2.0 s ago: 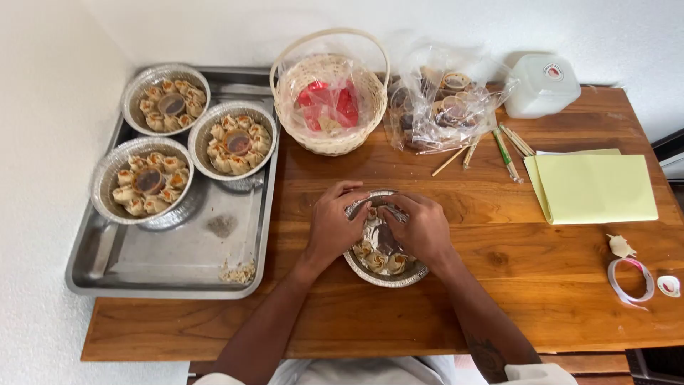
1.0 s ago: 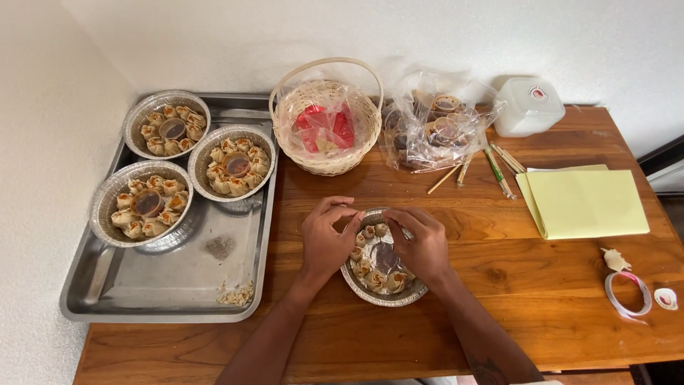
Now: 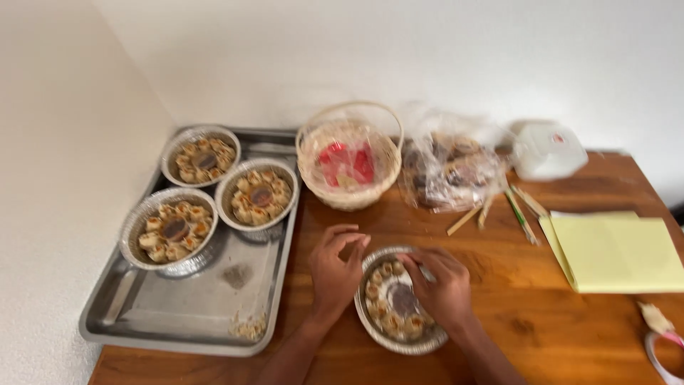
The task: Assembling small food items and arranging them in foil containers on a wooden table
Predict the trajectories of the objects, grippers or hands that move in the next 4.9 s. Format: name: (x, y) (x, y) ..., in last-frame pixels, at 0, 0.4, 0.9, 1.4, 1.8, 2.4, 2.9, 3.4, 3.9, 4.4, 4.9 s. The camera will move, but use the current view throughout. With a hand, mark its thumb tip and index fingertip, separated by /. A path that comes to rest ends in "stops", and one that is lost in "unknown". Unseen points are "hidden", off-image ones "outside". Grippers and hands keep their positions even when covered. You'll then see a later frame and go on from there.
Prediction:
small folded dumpling: hidden hidden hidden hidden hidden hidden hidden (340, 204) (340, 204) (340, 204) (351, 184)
left hand: (366, 236)/(364, 238) (358, 230)/(360, 241) (359, 237)/(356, 233) (351, 232)/(352, 227) (342, 229)/(344, 221) (344, 238)/(350, 224) (336, 223)/(306, 206) (339, 218)/(310, 198) (334, 219)/(308, 200) (334, 216)/(307, 198) (334, 216)/(308, 195)
right hand: (400, 259)/(401, 255) (401, 263)/(400, 258) (403, 259)/(397, 263) (395, 259)/(396, 260) (384, 254)/(382, 252) (361, 204)/(353, 184) (365, 220)/(363, 225) (378, 230)/(360, 228) (352, 195)/(322, 176) (343, 191)/(347, 201) (347, 204)/(344, 197)

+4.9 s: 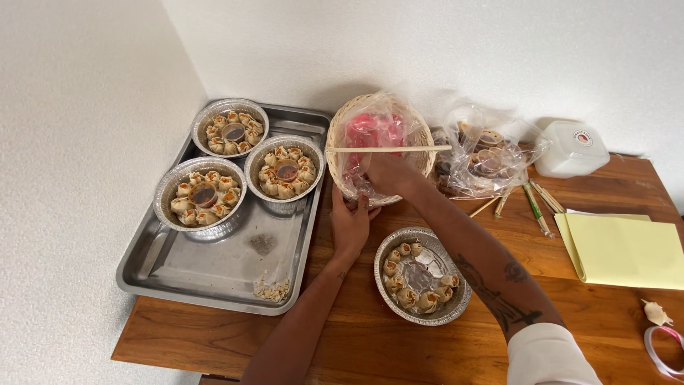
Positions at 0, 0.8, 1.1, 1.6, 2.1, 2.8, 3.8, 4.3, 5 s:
small folded dumpling: (379, 163) (393, 138) (400, 142) (373, 189) (377, 193) (403, 211) (424, 239) stops
left hand: (362, 192)/(337, 170) (367, 188)/(340, 178) (348, 197)/(337, 186) (370, 194)/(370, 181) (377, 200)/(366, 184) (391, 210)/(398, 206) (421, 242)/(421, 231) (424, 246)/(423, 229) (417, 239)/(414, 220)
right hand: (370, 184)/(368, 176) (390, 141)/(384, 133) (398, 147)/(394, 126) (383, 197)/(375, 167) (390, 191)/(380, 178) (403, 218)/(409, 204) (426, 244)/(431, 233) (426, 245)/(436, 230) (426, 244)/(437, 228)

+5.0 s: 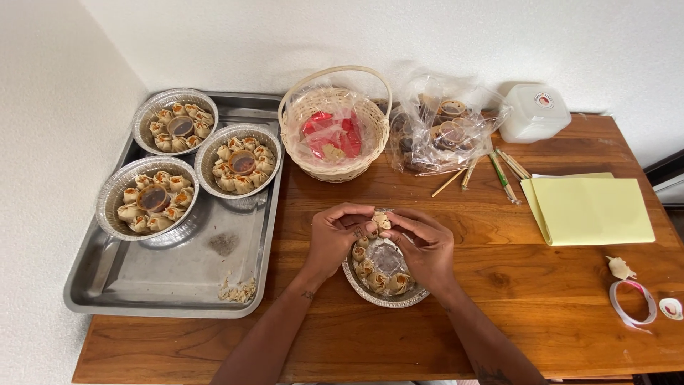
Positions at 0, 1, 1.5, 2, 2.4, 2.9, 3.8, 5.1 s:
small folded dumpling: (381, 221) (378, 215) (377, 217) (391, 209) (394, 207) (394, 210) (383, 224) (381, 229)
left hand: (376, 225)/(372, 205) (376, 225)/(367, 209) (384, 232)/(372, 209) (353, 209)/(357, 191) (328, 204)/(321, 179) (234, 275)/(228, 263) (383, 235)/(378, 203) (388, 241)/(379, 214)
right hand: (383, 229)/(391, 212) (382, 227)/(386, 211) (387, 224)/(388, 204) (399, 213)/(399, 201) (402, 213)/(403, 201) (403, 219)/(402, 204) (392, 226)/(391, 207) (391, 222)/(389, 214)

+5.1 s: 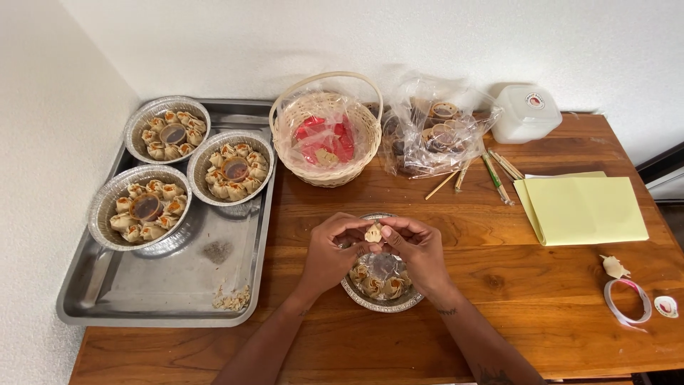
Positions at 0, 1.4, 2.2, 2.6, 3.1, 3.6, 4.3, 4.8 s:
left hand: (380, 245)/(371, 219) (372, 237)/(366, 219) (381, 247)/(368, 210) (371, 239)/(364, 219) (371, 236)/(364, 224) (370, 235)/(366, 215) (376, 240)/(372, 220) (375, 241)/(364, 220)

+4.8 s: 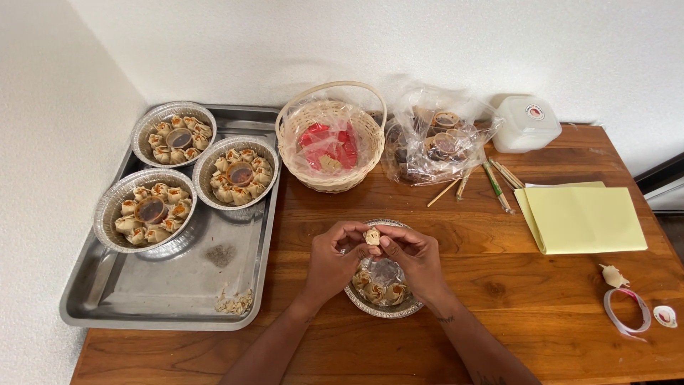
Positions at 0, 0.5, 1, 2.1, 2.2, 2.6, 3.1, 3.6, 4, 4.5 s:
small folded dumpling: (372, 236) (370, 241) (372, 234) (373, 234) (372, 233) (375, 232) (376, 233) (398, 223) (395, 239) (392, 242)
left hand: (377, 245)/(367, 225) (383, 251)/(370, 225) (370, 235)/(368, 224) (375, 242)/(366, 228) (376, 243)/(371, 224) (374, 241)/(370, 222) (375, 244)/(367, 229) (360, 224)/(365, 222) stops
right hand: (382, 237)/(379, 224) (382, 236)/(377, 228) (381, 240)/(381, 224) (378, 240)/(384, 229) (378, 239)/(380, 228) (381, 239)/(381, 228) (384, 238)/(381, 226) (393, 228)/(398, 219) (396, 241)/(397, 234) (396, 253)/(391, 235)

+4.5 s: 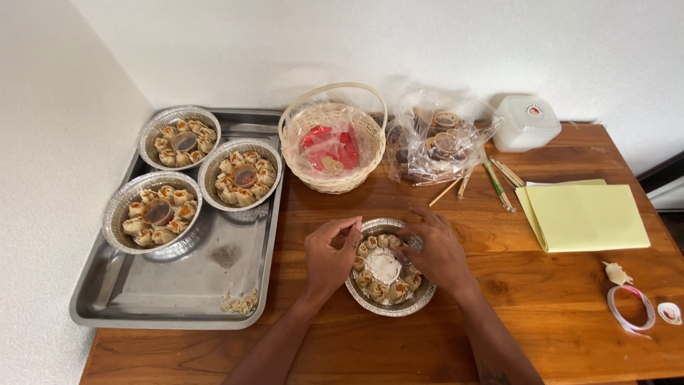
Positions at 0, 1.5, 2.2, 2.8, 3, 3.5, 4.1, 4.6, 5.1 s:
small folded dumpling: hidden hidden hidden (323, 187) (323, 187) (340, 174) (362, 157) (366, 194) (377, 231)
left hand: (359, 224)/(361, 218) (355, 226)/(355, 207) (336, 214)/(338, 208) (324, 206)/(328, 204) (323, 205)/(326, 203) (325, 205)/(328, 203) (333, 204)/(326, 194) (353, 218)/(350, 193) (375, 237)/(373, 220)
right hand: (399, 253)/(394, 235) (424, 222)/(416, 202) (355, 188)/(352, 187) (356, 208)/(345, 206) (348, 188)/(341, 189) (326, 188)/(322, 186) (362, 168)/(361, 152) (368, 209)/(365, 190) (381, 238)/(383, 223)

